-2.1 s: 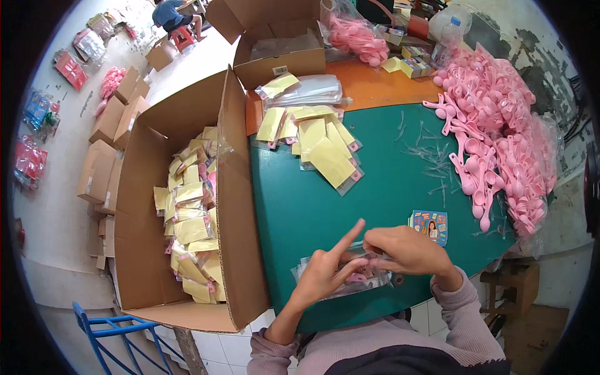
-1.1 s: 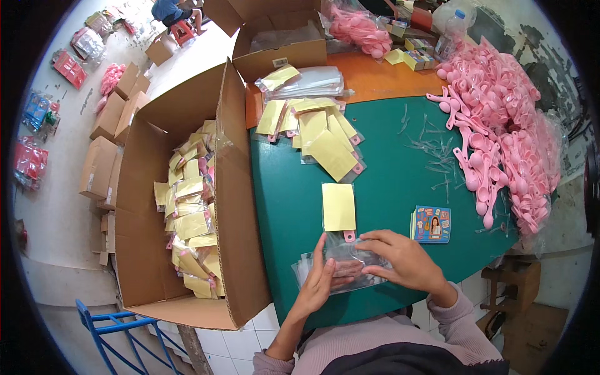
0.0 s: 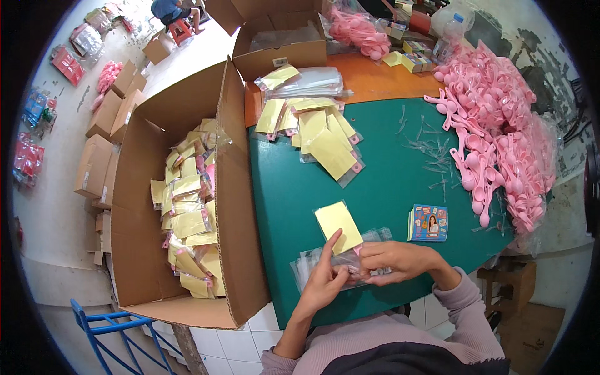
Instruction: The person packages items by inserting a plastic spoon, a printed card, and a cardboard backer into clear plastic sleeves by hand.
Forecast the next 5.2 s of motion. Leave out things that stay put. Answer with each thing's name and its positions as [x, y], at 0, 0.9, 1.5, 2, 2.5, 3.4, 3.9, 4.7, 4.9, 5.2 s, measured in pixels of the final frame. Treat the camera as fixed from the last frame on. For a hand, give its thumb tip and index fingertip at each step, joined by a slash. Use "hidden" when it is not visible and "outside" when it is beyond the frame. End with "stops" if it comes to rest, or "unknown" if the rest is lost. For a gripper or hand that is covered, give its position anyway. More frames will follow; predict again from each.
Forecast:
packaged pink spoon with yellow-backed card: [339, 231] [332, 229] [337, 238] [337, 246] [336, 246] [320, 158] stops
pink plastic spoon: hidden hidden hidden hidden hidden hidden [472, 193] [455, 200] [440, 187] [419, 208]
left hand: [345, 268]/[337, 232] [335, 268]/[345, 245] [328, 279]/[341, 267] [334, 284]/[332, 279] [332, 281]/[324, 277] [315, 219]/[296, 186] [351, 250]/[357, 233] [348, 242]/[342, 233] [349, 243]/[344, 232] [352, 246]/[349, 233]
right hand: [369, 283]/[366, 276] [443, 227]/[443, 217] [362, 265]/[359, 257] [363, 273]/[361, 268] [361, 260]/[365, 260] [388, 184]/[389, 153] [467, 200]/[471, 192] [457, 199]/[457, 184] [454, 183]/[446, 178] [438, 194]/[435, 184]

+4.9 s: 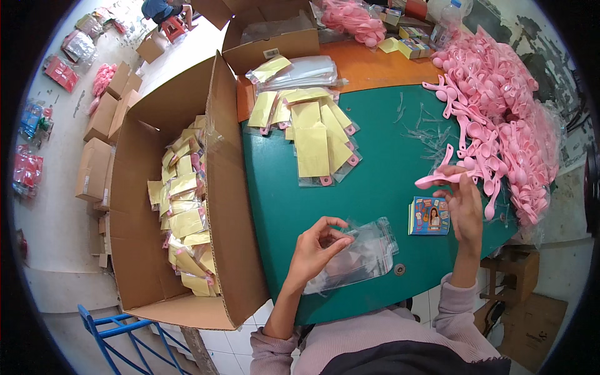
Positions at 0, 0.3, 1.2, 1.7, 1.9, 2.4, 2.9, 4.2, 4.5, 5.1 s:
pink plastic spoon: [441, 179] [419, 202] [363, 246] [340, 258] [339, 260] [341, 260] [344, 260] [365, 257] [368, 243] [360, 232]
clear plastic sleeve: [352, 246] [355, 247] [353, 263] [349, 247] [348, 246] [354, 247] [359, 252] [371, 251] [376, 240] [346, 217]
blue printed card with yellow back: [430, 216] [430, 216] [430, 216] [431, 216] [433, 221] [431, 216] [390, 244] [367, 247] [370, 237] [342, 208]
left hand: [348, 239]/[343, 227] [351, 241]/[347, 228] [352, 245]/[355, 248] [340, 233]/[352, 228] [342, 233]/[352, 229] [347, 236]/[356, 236] [357, 238]/[360, 237] [335, 264]/[336, 246] [333, 253]/[328, 233] [329, 265]/[322, 241]
right hand: [456, 176]/[447, 170] [439, 187]/[435, 176] [388, 229]/[387, 218] [442, 215]/[451, 199] [449, 213]/[459, 193] [446, 204]/[446, 194] [411, 233]/[417, 224] [392, 246]/[395, 241] [393, 236]/[394, 229] [356, 271]/[354, 261]

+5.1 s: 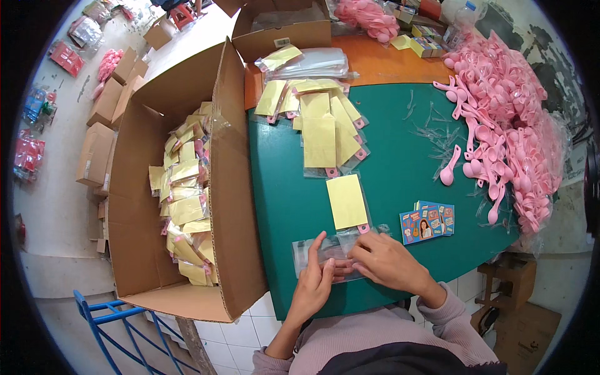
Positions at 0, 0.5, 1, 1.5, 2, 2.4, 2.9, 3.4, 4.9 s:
pink plastic spoon: [363, 228] [362, 233] [353, 237] [366, 240] [364, 253] [361, 248] [360, 248] [359, 257] [358, 258]
clear plastic sleeve: [350, 212] [349, 215] [343, 219] [351, 228] [349, 231] [347, 230] [346, 231] stops
blue printed card with yellow back: [347, 202] [347, 205] [343, 207] [349, 214] [348, 223] [346, 219] [346, 219] [342, 226] [342, 230]
left hand: [330, 260]/[324, 235] [332, 257]/[326, 235] [336, 253]/[339, 245] [334, 267]/[343, 261] [344, 267]/[343, 261] [362, 273]/[358, 265] [357, 282]/[359, 277] [370, 284]/[365, 274] [337, 269]/[332, 264]
right hand: [357, 267]/[356, 257] [348, 274]/[349, 264] [464, 163]/[464, 163] [372, 255]/[372, 243] [369, 270]/[371, 262] [369, 266]/[369, 256] [364, 262]/[365, 253] [368, 271]/[366, 261] [371, 260]/[371, 256]

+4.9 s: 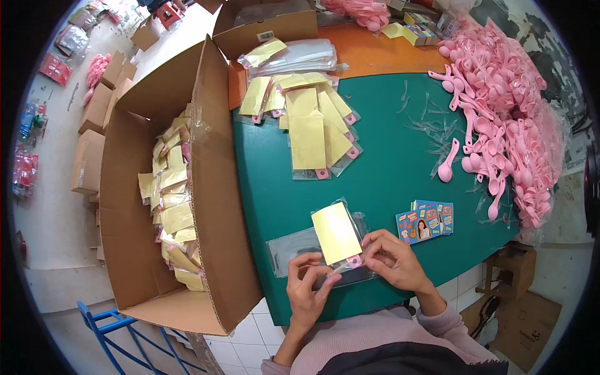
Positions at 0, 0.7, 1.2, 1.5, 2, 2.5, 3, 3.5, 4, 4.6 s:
pink plastic spoon: [353, 262] [351, 264] [285, 185] stops
clear plastic sleeve: [338, 237] [336, 239] [273, 163] stops
blue printed card with yellow back: [337, 232] [334, 234] [272, 159] stops
pink plastic spoon: [448, 161] [448, 161] [448, 161] [452, 159] [492, 123] [460, 164] [381, 230] [373, 253] [341, 273] [338, 274]
clear plastic sleeve: hidden hidden hidden [339, 238] [348, 229] [345, 233] [351, 232] [354, 266] [346, 259] [345, 252]
left hand: [333, 272]/[327, 268] [331, 274]/[323, 259] [320, 213]/[298, 180] [337, 235]/[336, 218] [334, 229]/[332, 222] [334, 231]/[332, 224] [343, 239]/[338, 219] [345, 254]/[351, 247] [334, 236]/[354, 238] [337, 237]/[354, 238]
right hand: [367, 263]/[367, 259] [361, 257]/[357, 244] [434, 178]/[422, 160] [463, 150]/[459, 142] [502, 126]/[505, 125] [483, 156]/[482, 164] [409, 211]/[414, 207] [391, 224]/[403, 209] [397, 279]/[375, 253] [421, 224]/[433, 203]

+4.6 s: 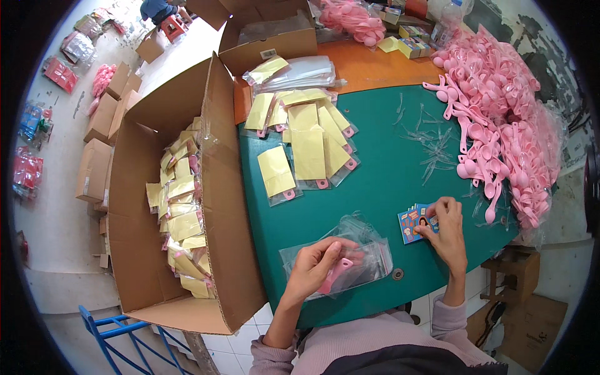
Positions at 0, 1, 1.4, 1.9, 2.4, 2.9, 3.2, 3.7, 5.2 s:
pink plastic spoon: [336, 274] [346, 281] [364, 273] [372, 269] [353, 259] [356, 259] [356, 259] [349, 258] [364, 262]
clear plastic sleeve: [345, 258] [360, 268] [362, 263] [372, 259] [341, 240] [343, 242] [342, 242] [340, 242] [345, 244]
blue printed card with yellow back: [415, 225] [371, 263] [362, 260] [366, 258] [337, 232] [339, 232] [339, 233] [337, 228] [343, 238]
left hand: [337, 243]/[353, 244] [358, 258]/[364, 248] [350, 273]/[338, 222] [342, 279]/[333, 233] [324, 274]/[313, 249] [325, 290]/[319, 266] [332, 284]/[322, 260] [328, 278]/[322, 259] [337, 281]/[336, 275]
right hand: [418, 230]/[430, 209] [373, 255]/[378, 242] [376, 260]/[376, 247] [387, 255]/[392, 247] [359, 290]/[353, 270] [346, 301]/[346, 290] [346, 297]/[349, 290] [426, 216]/[429, 208] [367, 271]/[369, 266]

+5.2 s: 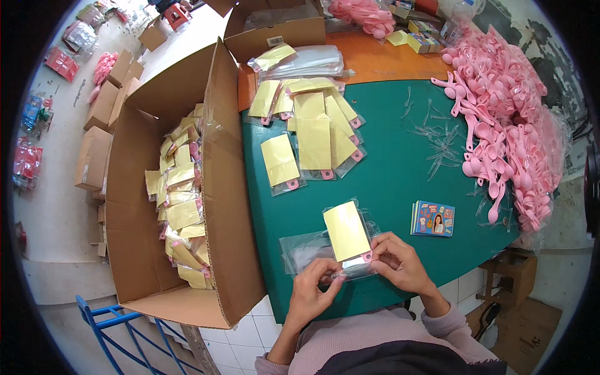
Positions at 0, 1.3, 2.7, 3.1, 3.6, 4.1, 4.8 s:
pink plastic spoon: [367, 256] [332, 165] stops
clear plastic sleeve: [349, 237] [307, 153] stops
blue printed card with yellow back: [347, 231] [304, 150] stops
pink plastic spoon: hidden hidden [426, 194] [394, 218] [369, 221] [367, 209] [351, 255]
handful of pink plastic spoons: [478, 169] [481, 169] [444, 181] stops
left hand: [338, 275]/[338, 268] [322, 226]/[312, 196] [353, 239]/[349, 237] [359, 239]/[357, 233] [351, 236]/[352, 229] [350, 230]/[352, 218] [348, 237]/[363, 240]
right hand: [370, 266]/[372, 261] [473, 167]/[468, 152] [439, 183]/[440, 185] [404, 211]/[407, 211] [461, 184]/[446, 167] [499, 118]/[498, 113] [380, 231]/[376, 214]

